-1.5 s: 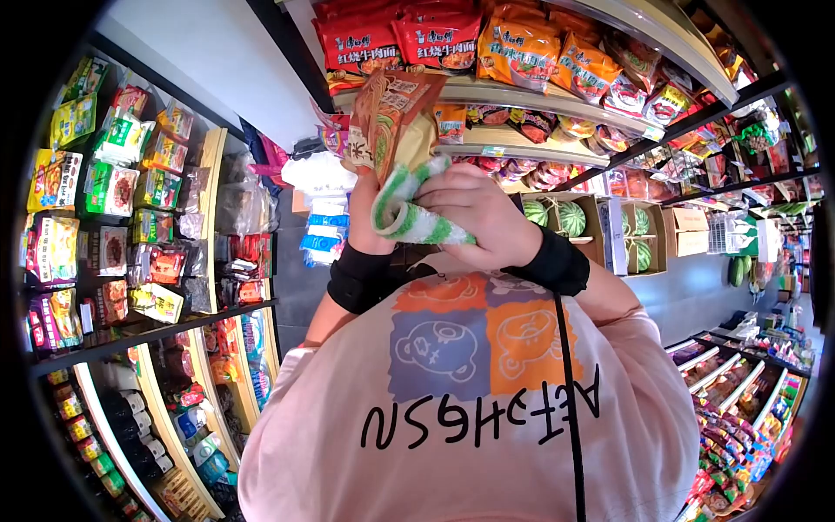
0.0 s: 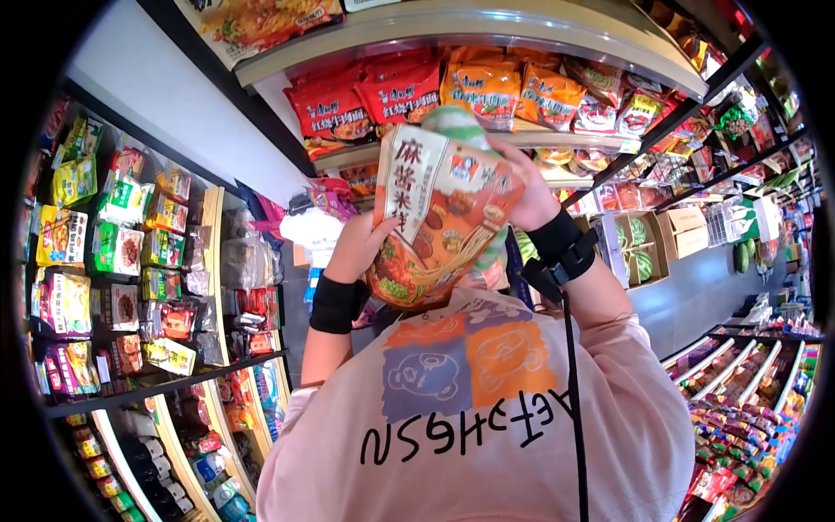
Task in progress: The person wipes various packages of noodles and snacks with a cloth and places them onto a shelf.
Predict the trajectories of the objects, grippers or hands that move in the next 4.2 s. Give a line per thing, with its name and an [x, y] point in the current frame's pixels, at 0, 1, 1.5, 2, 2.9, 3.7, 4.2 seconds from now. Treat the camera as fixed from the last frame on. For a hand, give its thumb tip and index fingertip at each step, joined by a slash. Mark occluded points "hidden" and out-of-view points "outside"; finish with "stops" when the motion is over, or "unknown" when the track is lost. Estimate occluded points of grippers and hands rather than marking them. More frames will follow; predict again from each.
green and white striped cloth: [457, 128] [493, 64] stops
orange sesame rice noodle pouch: [437, 215] [467, 175] outside outside outside outside outside
orange sesame rice noodle pouch: [598, 78] [598, 78] [598, 78] [598, 78] [598, 78] [596, 80] [622, 84]
left hand: [393, 220]/[392, 220] [442, 210]/[426, 205] outside outside outside [608, 155]/[608, 157] [576, 120]/[562, 95]
right hand: [504, 144]/[473, 142] [553, 58]/[539, 56] outside outside outside [613, 91]/[612, 104] [640, 82]/[632, 78]

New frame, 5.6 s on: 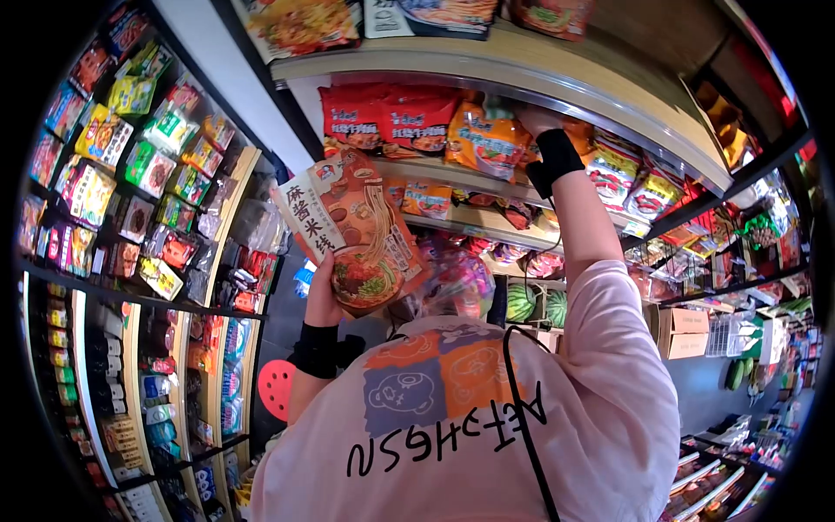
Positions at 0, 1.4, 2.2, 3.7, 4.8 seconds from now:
green and white striped cloth: [498, 107] [316, 221] [288, 234] [541, 292] [618, 401]
orange sesame rice noodle pouch: [352, 232] [343, 286] [290, 189] [422, 241] [606, 307]
left hand: [330, 253]/[349, 244] [316, 258]/[325, 241] [277, 244]/[300, 230] [447, 274]/[452, 252] [573, 301]/[580, 298]
right hand: [512, 100]/[519, 95] [318, 247]/[313, 207] [298, 288]/[276, 254] [545, 310]/[539, 280] [614, 407]/[615, 392]

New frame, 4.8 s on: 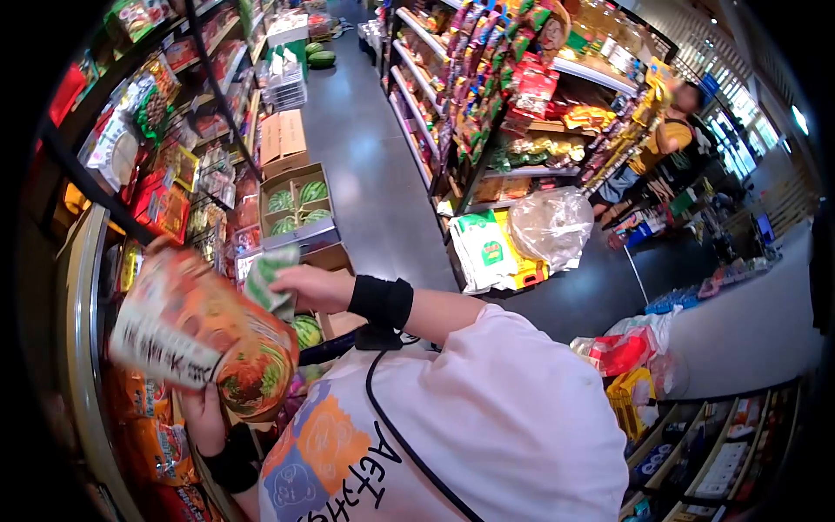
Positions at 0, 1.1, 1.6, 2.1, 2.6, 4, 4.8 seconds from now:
green and white striped cloth: [270, 278] [240, 388] [113, 412] [78, 395] [80, 399] [206, 476] [186, 521]
orange sesame rice noodle pouch: [206, 333] [152, 422] hidden hidden hidden hidden hidden
left hand: [208, 382]/[207, 369] [168, 477]/[152, 462] unknown
right hand: [273, 285]/[261, 290] [233, 364]/[223, 374] [65, 406]/[74, 404] unknown

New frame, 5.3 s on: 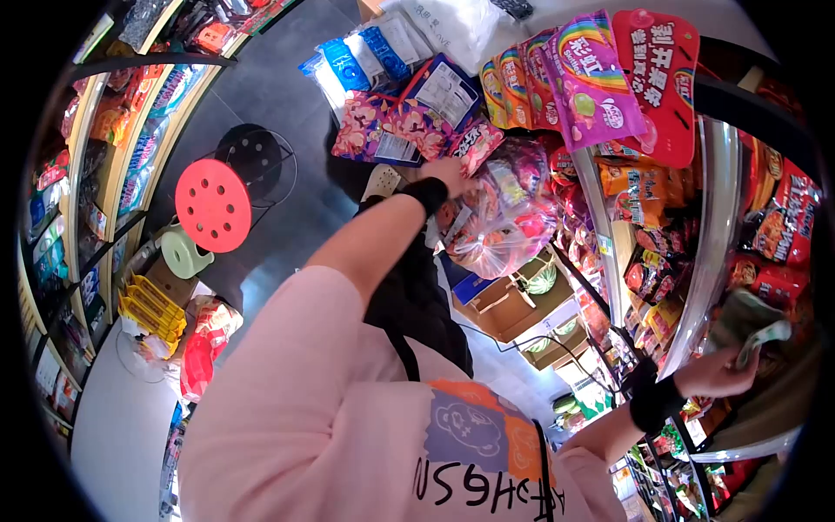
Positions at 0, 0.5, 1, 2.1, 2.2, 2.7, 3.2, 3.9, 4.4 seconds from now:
green and white striped cloth: [749, 326] [576, 294] [650, 340] [680, 481] [681, 473] [658, 498] [639, 516] [629, 466] hidden
pink and purple noodle bag: [476, 144] [493, 159] [624, 319] [633, 484] [633, 477] [638, 507] [647, 502] [644, 513] [644, 486]
left hand: [472, 185]/[454, 171] [506, 194]/[490, 195] [607, 389]/[585, 375] outside/[667, 521] outside/[661, 514] outside outside outside outside
right hand: [744, 348]/[756, 349] [604, 324]/[606, 316] [633, 367]/[641, 356] [645, 504]/[662, 477] [649, 494]/[662, 475] [631, 478]/[636, 465] [608, 515]/[626, 521] [604, 463]/[626, 468] [601, 481]/[625, 474]

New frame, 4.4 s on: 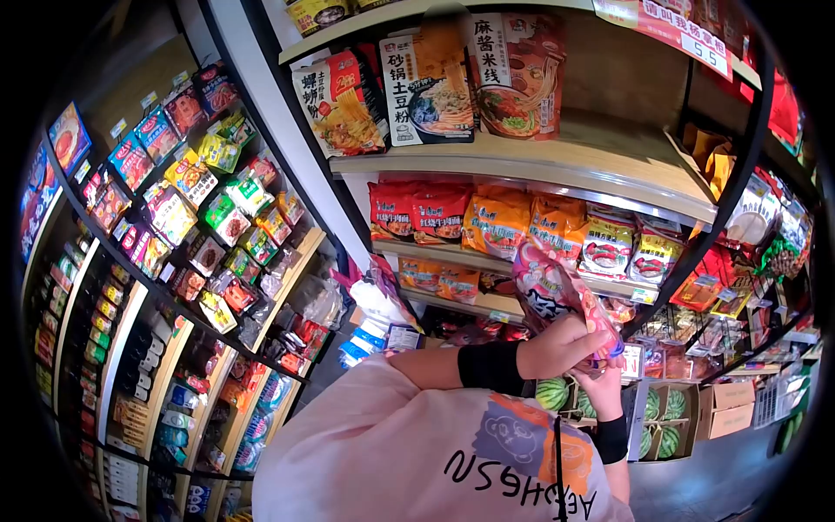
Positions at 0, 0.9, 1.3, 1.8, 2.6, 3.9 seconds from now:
green and white striped cloth: hidden hidden hidden [671, 259] hidden [654, 132]
pink and purple noodle bag: [564, 303] [636, 267] [672, 296] [672, 146] [607, 80] [600, 73]
left hand: [604, 333]/[609, 349] [667, 389]/[686, 376] [629, 342]/[626, 268] [647, 148]/[639, 137] [621, 112]/[610, 105] [634, 185]/[645, 152]
right hand: [574, 372]/[602, 339] [616, 344]/[624, 327] [654, 365]/[654, 347] [694, 205]/[692, 192] [629, 108]/[639, 104] [652, 103]/[652, 92]

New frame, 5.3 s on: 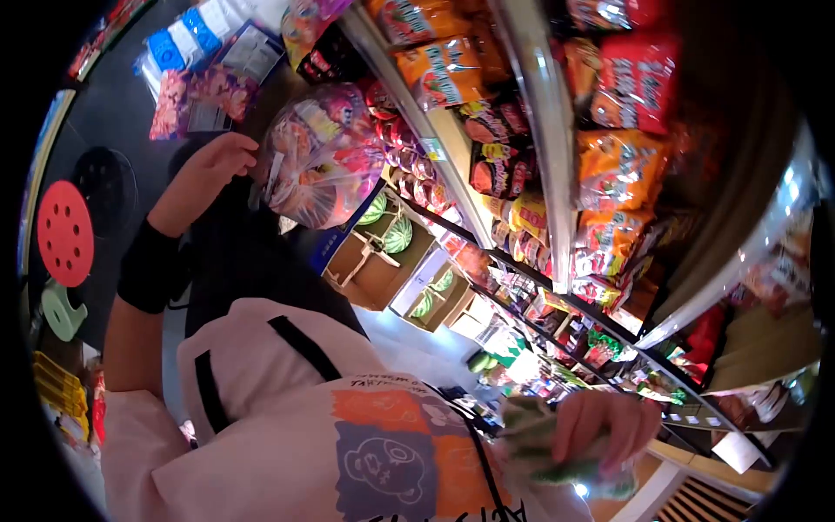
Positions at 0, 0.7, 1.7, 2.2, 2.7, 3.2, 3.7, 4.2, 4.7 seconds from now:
green and white striped cloth: [555, 446] [270, 231] [285, 247] [490, 347] [491, 331] [533, 351] [601, 406] [584, 416] [545, 349]
pink and purple noodle bag: [219, 97] [219, 97] [226, 94] [261, 66] [308, 167] [591, 504] [604, 492] [591, 462] [631, 466]
left hand: [242, 158]/[255, 152] [163, 118]/[168, 107] [210, 95]/[211, 107] [243, 61]/[248, 66] [262, 144]/[251, 155] [620, 443]/[624, 403] [644, 466]/[643, 448] [633, 439]/[625, 426] [678, 457]/[676, 441]
right hand: [634, 463]/[627, 454] [219, 175]/[170, 218] [344, 219]/[336, 279] [578, 345]/[535, 330] [535, 332]/[532, 303] [562, 323]/[586, 286] [618, 406]/[626, 392] [593, 415]/[607, 402] [565, 348]/[566, 337]

